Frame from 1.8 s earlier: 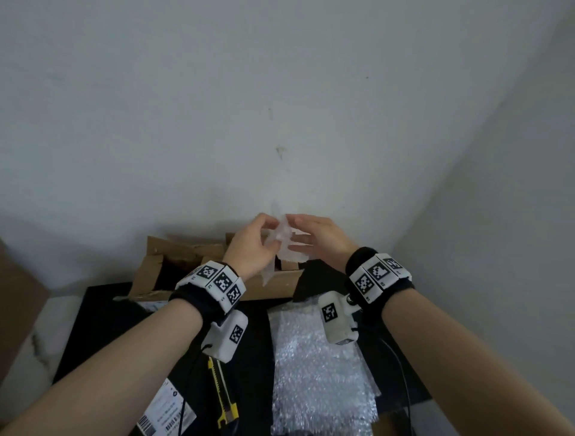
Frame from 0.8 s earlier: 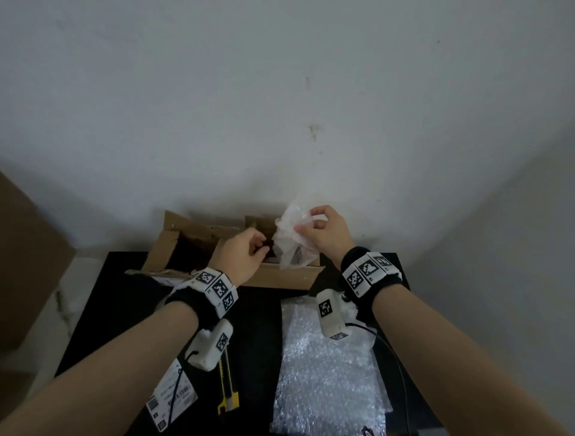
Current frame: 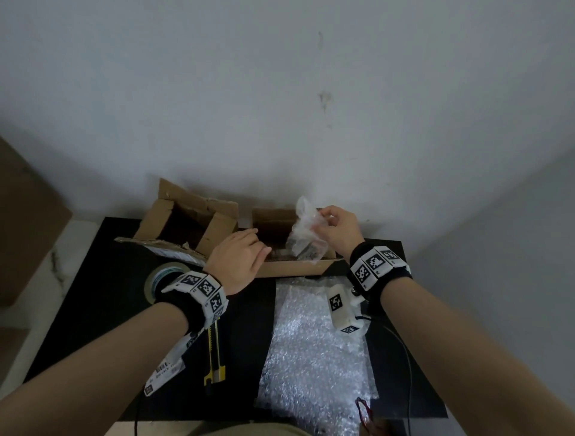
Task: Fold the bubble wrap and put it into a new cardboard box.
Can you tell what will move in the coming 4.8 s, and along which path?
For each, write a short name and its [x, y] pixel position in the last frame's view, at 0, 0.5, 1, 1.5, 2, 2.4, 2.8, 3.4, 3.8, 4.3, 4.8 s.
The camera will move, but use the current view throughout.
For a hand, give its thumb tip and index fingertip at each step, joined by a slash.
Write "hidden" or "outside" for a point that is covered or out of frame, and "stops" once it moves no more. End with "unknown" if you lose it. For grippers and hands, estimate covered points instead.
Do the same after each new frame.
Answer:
small bubble wrap sheet: [306, 234] [306, 236] [271, 245] [263, 242] [263, 238] [272, 238] [264, 246] [280, 247] stops
left hand: [268, 250]/[263, 256] [266, 271]/[255, 242] [261, 300]/[243, 271] [261, 291]/[242, 268] [265, 273]/[251, 251] [266, 273]/[258, 262] [262, 280]/[251, 263] [281, 254]/[279, 241] [302, 312]/[307, 299] [288, 362]/[300, 339] [285, 364]/[292, 358]
right hand: [312, 226]/[314, 220] [312, 226]/[312, 220] [281, 235]/[280, 228] [272, 246]/[267, 241] [272, 247]/[267, 249] [285, 229]/[268, 225] [272, 252]/[263, 253] [301, 246]/[301, 235] [332, 308]/[330, 295] [332, 379]/[329, 346] [337, 374]/[330, 356]

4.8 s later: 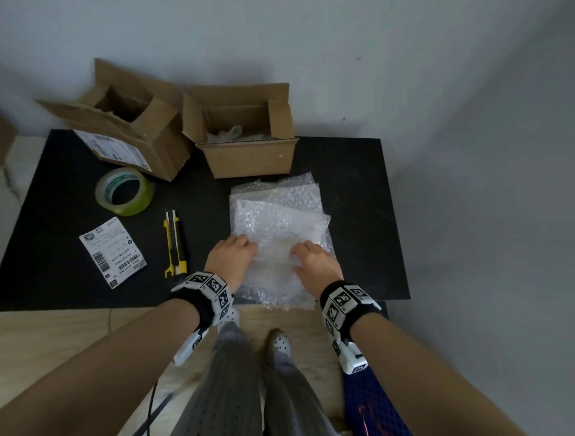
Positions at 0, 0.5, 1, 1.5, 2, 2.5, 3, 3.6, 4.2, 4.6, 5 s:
small bubble wrap sheet: [277, 247] [276, 231] [264, 118] [233, 96] [224, 82] [239, 89] [238, 106] [274, 126] [271, 125] [258, 123] [258, 117]
left hand: [246, 258]/[253, 253] [248, 222]/[247, 222] [220, 89]/[214, 87] [236, 104]/[231, 75] [202, 73]/[193, 46] [243, 88]/[227, 60] [229, 115]/[232, 94] [260, 128]/[270, 114] [264, 129]/[268, 118] [252, 148]/[245, 135] [257, 142]/[267, 124]
right hand: [297, 265]/[292, 250] [303, 221]/[301, 212] [308, 98]/[311, 98] [246, 89]/[248, 98] [256, 85]/[260, 70] [252, 95]/[258, 92] [264, 135]/[288, 122] [300, 118]/[290, 118] [298, 132]/[278, 122] [291, 144]/[277, 139] [285, 134]/[258, 116]

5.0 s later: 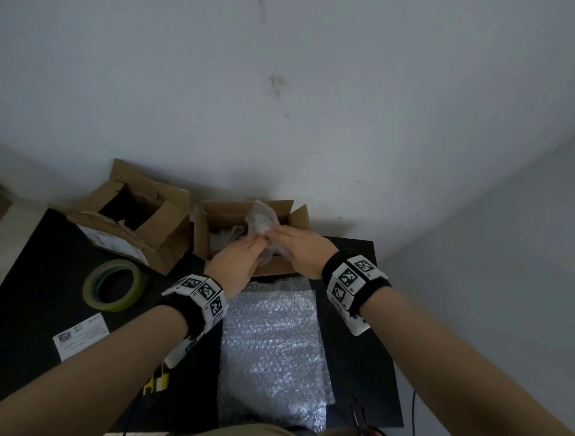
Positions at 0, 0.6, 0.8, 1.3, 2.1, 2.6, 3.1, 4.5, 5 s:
small bubble wrap sheet: [265, 227] [272, 236] [278, 221] [283, 229] [279, 234] [280, 234] [280, 234] hidden hidden
large bubble wrap sheet: [273, 352] [273, 352] [273, 352] [273, 352] [273, 352] [273, 352] [273, 352] [262, 249] [261, 214]
left hand: [263, 257]/[274, 239] [256, 265]/[236, 230] [256, 264]/[235, 230] [255, 264]/[229, 241] [251, 242]/[249, 223] [252, 320]/[256, 308] [245, 372]/[249, 346] [198, 273]/[214, 273] [189, 258]/[218, 247]
right hand: [290, 250]/[266, 229] [290, 246]/[276, 221] [260, 257]/[243, 236] [274, 256]/[279, 241] [290, 245]/[287, 233] [286, 329]/[287, 306] [286, 379]/[285, 339] [312, 268]/[298, 261] [294, 257]/[281, 252]

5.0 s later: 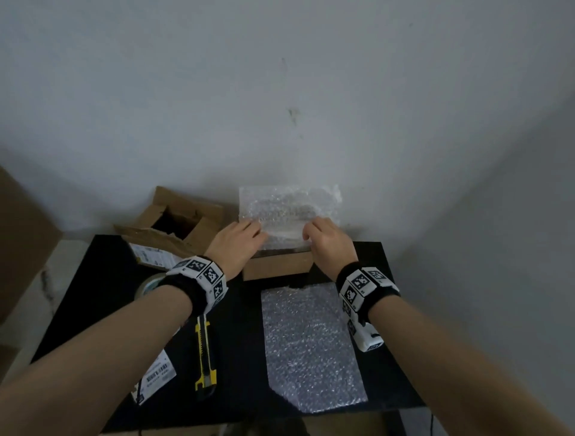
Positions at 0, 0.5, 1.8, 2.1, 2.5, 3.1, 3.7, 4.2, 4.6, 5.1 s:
large bubble wrap sheet: [287, 217] [277, 228] [271, 229] [266, 230] [280, 236] [274, 236] [273, 240] [272, 239] [271, 238] [272, 233]
left hand: [232, 258]/[255, 246] [249, 256]/[271, 243] [280, 256]/[266, 256] [279, 250]/[266, 255] [243, 251]/[257, 243] [274, 256]/[260, 257] [284, 261]/[262, 267] [279, 260]/[257, 259] [281, 261]/[261, 254] [274, 266]/[272, 257]
right hand: [319, 249]/[309, 245] [303, 247]/[294, 249] [308, 234]/[309, 215] [294, 226]/[289, 214] [320, 258]/[315, 251] [296, 251]/[297, 253] [293, 252]/[295, 261] [300, 250]/[302, 260] [289, 254]/[298, 258] [309, 259]/[308, 247]

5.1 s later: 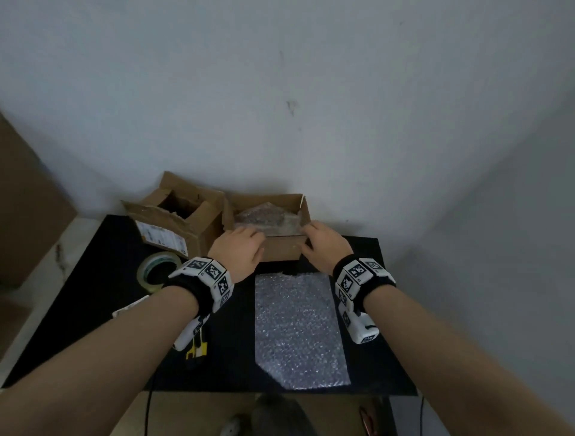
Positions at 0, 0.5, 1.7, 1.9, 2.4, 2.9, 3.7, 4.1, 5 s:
bubble wrap sheet with cut corner: [299, 330] [299, 330] [304, 307] [300, 275] [275, 226] [264, 227] [269, 225] [264, 225] [273, 225]
left hand: [265, 246]/[264, 239] [270, 321]/[277, 309] [272, 298]/[279, 288] [267, 258]/[268, 249] [230, 213]/[244, 209] [231, 215]/[243, 205] [267, 218]/[255, 222] [252, 224]/[250, 226] [262, 237]/[270, 209]
right hand: [299, 242]/[300, 232] [318, 327]/[316, 310] [326, 291]/[320, 284] [328, 254]/[322, 248] [317, 209]/[312, 196] [292, 223]/[288, 208] [276, 226]/[285, 235] [276, 230]/[276, 226] [290, 225]/[284, 217]

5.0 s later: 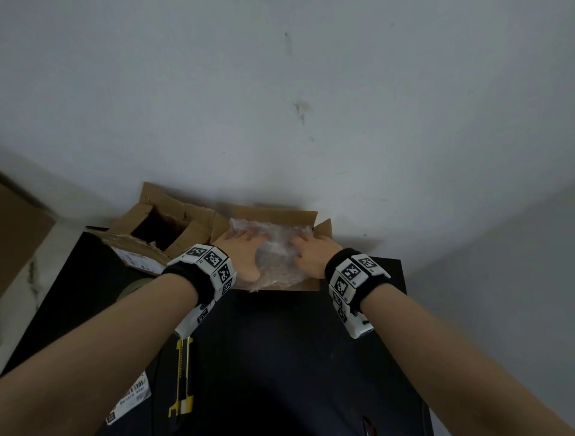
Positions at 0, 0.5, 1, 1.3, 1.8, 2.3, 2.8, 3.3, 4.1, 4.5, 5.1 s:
left hand: [261, 270]/[273, 232] [263, 255]/[265, 235] [258, 261]/[255, 258] [240, 266]/[253, 253] [271, 258]/[267, 239] [269, 267]/[273, 237] [275, 268]/[275, 237] [268, 258]/[276, 237] [273, 264]/[267, 238] [268, 272]/[267, 247] [255, 272]/[238, 230]
right hand: [296, 257]/[289, 242] [293, 251]/[291, 238] [301, 257]/[303, 257] [302, 237]/[306, 240] [284, 258]/[284, 253] [285, 260]/[294, 254] [279, 263]/[295, 245] [291, 248]/[293, 243] [278, 257]/[276, 232] [272, 274]/[274, 247] [292, 267]/[311, 225]

